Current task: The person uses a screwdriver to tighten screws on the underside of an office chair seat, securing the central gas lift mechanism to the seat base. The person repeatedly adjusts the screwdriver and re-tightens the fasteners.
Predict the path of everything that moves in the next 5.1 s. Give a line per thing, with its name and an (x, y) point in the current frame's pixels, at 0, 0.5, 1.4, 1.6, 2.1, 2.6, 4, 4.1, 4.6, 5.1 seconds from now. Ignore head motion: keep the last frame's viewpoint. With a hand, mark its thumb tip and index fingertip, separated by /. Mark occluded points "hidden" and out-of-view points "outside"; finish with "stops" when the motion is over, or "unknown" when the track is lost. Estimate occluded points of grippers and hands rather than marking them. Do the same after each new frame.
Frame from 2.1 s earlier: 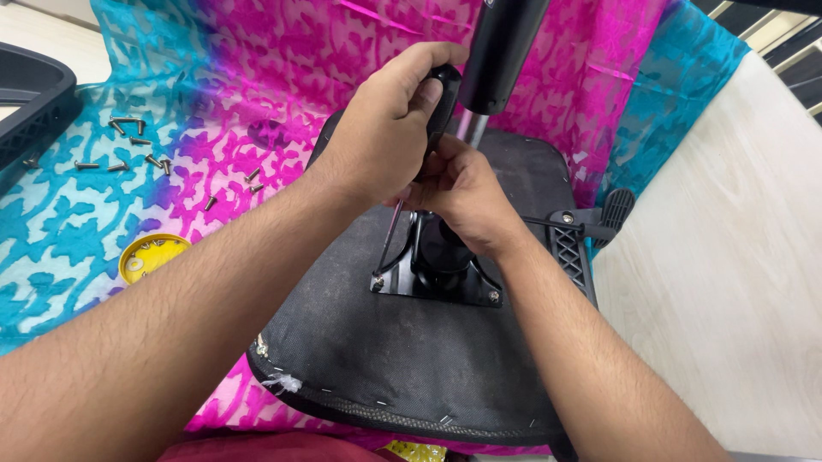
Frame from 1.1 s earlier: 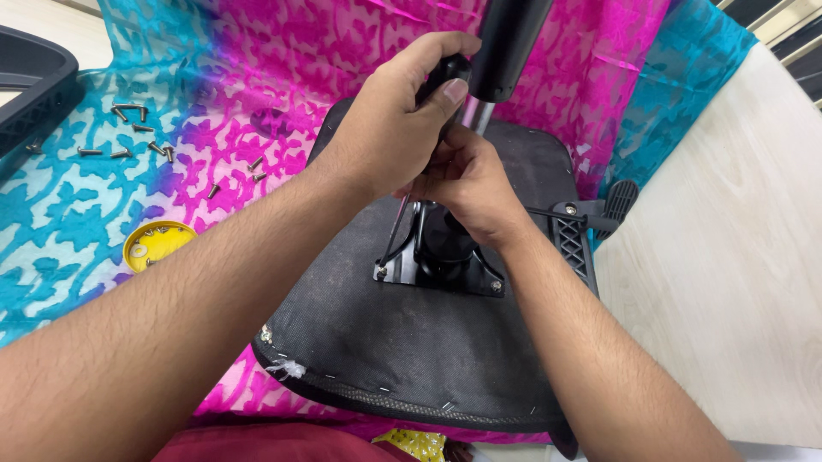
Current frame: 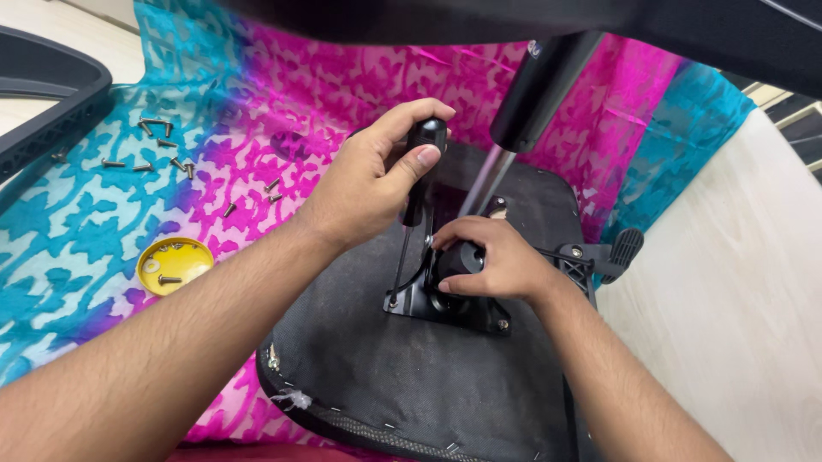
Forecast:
black-handled screwdriver: (415, 200) (424, 202) (424, 216) (437, 219) (431, 211) (435, 210) (446, 176) (447, 172) (429, 178) (461, 176)
left hand: (440, 152)/(453, 114) (450, 148)/(469, 115) (472, 174)/(475, 134) (476, 172)/(489, 133) (465, 156)/(480, 123) (470, 150)/(485, 123) (464, 188)/(442, 106) (451, 191)/(426, 122) (426, 144)/(429, 132) (370, 288)/(367, 274)
right hand: (448, 284)/(443, 252) (446, 271)/(454, 248) (442, 270)/(453, 246) (430, 262)/(442, 239) (406, 239)/(410, 229) (409, 234)/(409, 223) (419, 220)/(417, 208) (419, 215)/(422, 196) (414, 219)/(417, 198) (427, 200)/(438, 197)

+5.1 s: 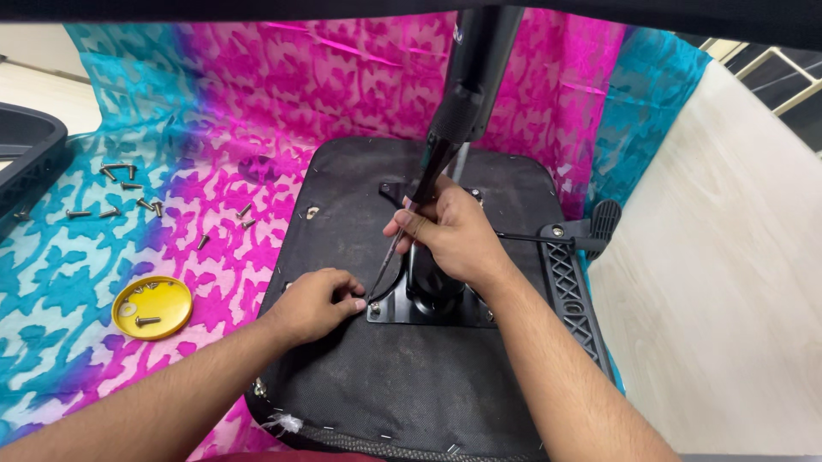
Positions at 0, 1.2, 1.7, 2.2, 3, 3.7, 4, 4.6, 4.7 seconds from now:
black-handled screwdriver: (425, 182) (422, 202) (407, 197) (437, 191) (425, 194) stops
left hand: (362, 305)/(358, 291) (373, 316)/(367, 306) (377, 314)/(372, 310) (376, 316)/(371, 312) (379, 318)/(370, 313) (374, 318)/(373, 309) (373, 315)/(378, 297) (386, 257)/(405, 246) (392, 253)/(414, 241)
right hand: (397, 210)/(407, 206) (397, 235)/(403, 218) (387, 236)/(398, 205) (403, 223)/(422, 188) (396, 228)/(409, 198) (390, 232)/(402, 206) (389, 232)/(401, 202) (387, 227)/(407, 198) (390, 228)/(412, 201)

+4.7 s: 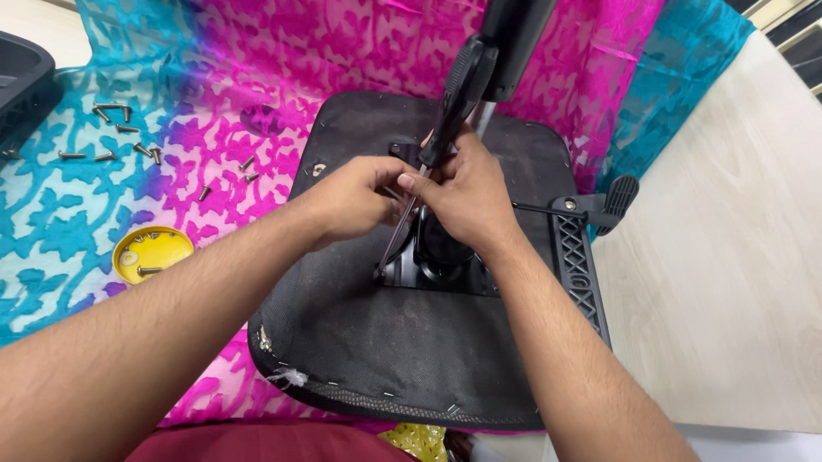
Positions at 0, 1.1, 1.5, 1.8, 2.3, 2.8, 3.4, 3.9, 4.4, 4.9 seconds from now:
black-handled screwdriver: (439, 141) (429, 155) (425, 162) (426, 162) (430, 164) (435, 156) (437, 152) (431, 153) (431, 160) (422, 172)
left hand: (406, 206)/(429, 194) (402, 194)/(418, 142) (368, 274)/(374, 263) (380, 272)/(380, 263) (380, 268)/(374, 264) (414, 103)/(425, 81) (564, 20)/(545, 24) (557, 17)/(545, 11) (527, 14)/(518, 51) (478, 56)/(475, 93)
right hand: (406, 178)/(431, 151) (407, 191)/(412, 160) (399, 195)/(409, 166) (397, 197)/(407, 165) (402, 196)/(414, 166) (403, 188)/(418, 159) (407, 182)/(420, 153) (401, 185)/(413, 154) (402, 190)/(408, 166) (398, 204)/(398, 192)

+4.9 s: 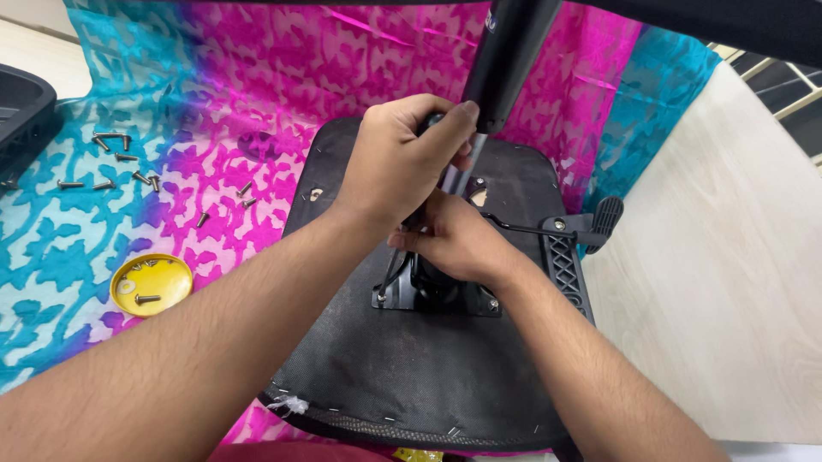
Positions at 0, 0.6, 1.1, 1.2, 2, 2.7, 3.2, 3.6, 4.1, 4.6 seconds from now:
black-handled screwdriver: (417, 209) (397, 204) (411, 210) (418, 196) (408, 195) (409, 193) (401, 201) (404, 193) (409, 196) (385, 198)
left hand: (470, 106)/(468, 138) (418, 97)/(429, 127) (471, 94)/(457, 139) (475, 101)/(456, 138) (460, 107)/(441, 126) (465, 106)/(442, 132) (454, 120)/(435, 138) (463, 97)/(449, 130) (460, 107)/(440, 135) (423, 126)/(412, 133)
right hand: (393, 238)/(393, 226) (388, 247)/(386, 226) (393, 234)/(409, 227) (393, 235)/(401, 228) (395, 229)/(399, 205) (396, 229)/(402, 211) (388, 233)/(394, 220) (397, 226)/(408, 223) (403, 227)/(415, 232) (382, 244)/(403, 224)

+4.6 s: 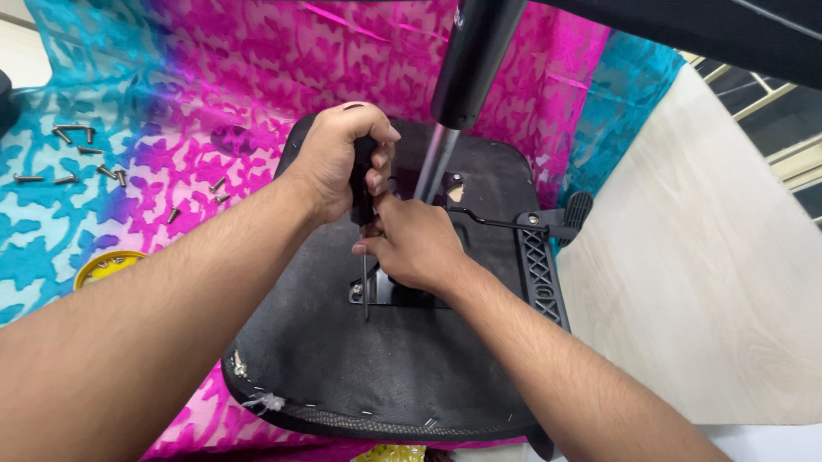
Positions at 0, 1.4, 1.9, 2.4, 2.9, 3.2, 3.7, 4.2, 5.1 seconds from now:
black-handled screwdriver: (362, 201) (308, 267) (431, 255) (459, 267) (467, 216) (449, 198) (446, 194) (449, 190) (439, 190)
left hand: (396, 132)/(385, 139) (310, 226)/(310, 260) (357, 279)/(350, 318) (407, 290)/(380, 342) (416, 250)/(393, 308) (396, 230)/(374, 284) (379, 202)/(370, 270) (357, 324)/(387, 217) (329, 105)/(389, 76)
right hand: (362, 247)/(382, 227) (291, 300)/(295, 280) (394, 242)/(373, 255) (421, 269)/(409, 280) (431, 214)/(423, 234) (412, 196)/(415, 226) (415, 192)/(409, 213) (417, 183)/(414, 209) (411, 187)/(411, 207)

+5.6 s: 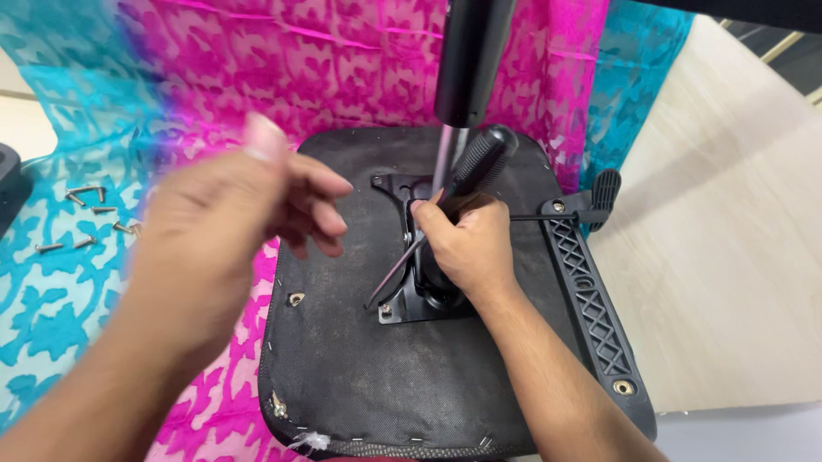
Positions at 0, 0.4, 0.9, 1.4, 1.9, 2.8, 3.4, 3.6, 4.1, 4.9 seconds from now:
black-handled screwdriver: (452, 199) (472, 184) (451, 177) (457, 179) (436, 180) (430, 186) (417, 192) (408, 202) (362, 255) (384, 207)
left hand: (260, 170)/(314, 202) (371, 346)/(350, 278) (374, 330)/(373, 314) (376, 322)/(376, 313) (379, 318)/(377, 317) (380, 317)/(375, 315) (382, 321)/(378, 309) (387, 314)/(382, 313) (384, 312)/(378, 316) (356, 278)/(363, 266)
right hand: (418, 202)/(420, 222) (433, 182)/(427, 204) (430, 190)/(423, 206) (436, 184)/(429, 195) (408, 192)/(404, 209) (399, 190)/(405, 209) (385, 198)/(395, 222) (371, 206)/(386, 224) (342, 155)/(314, 166) (415, 102)/(355, 166)

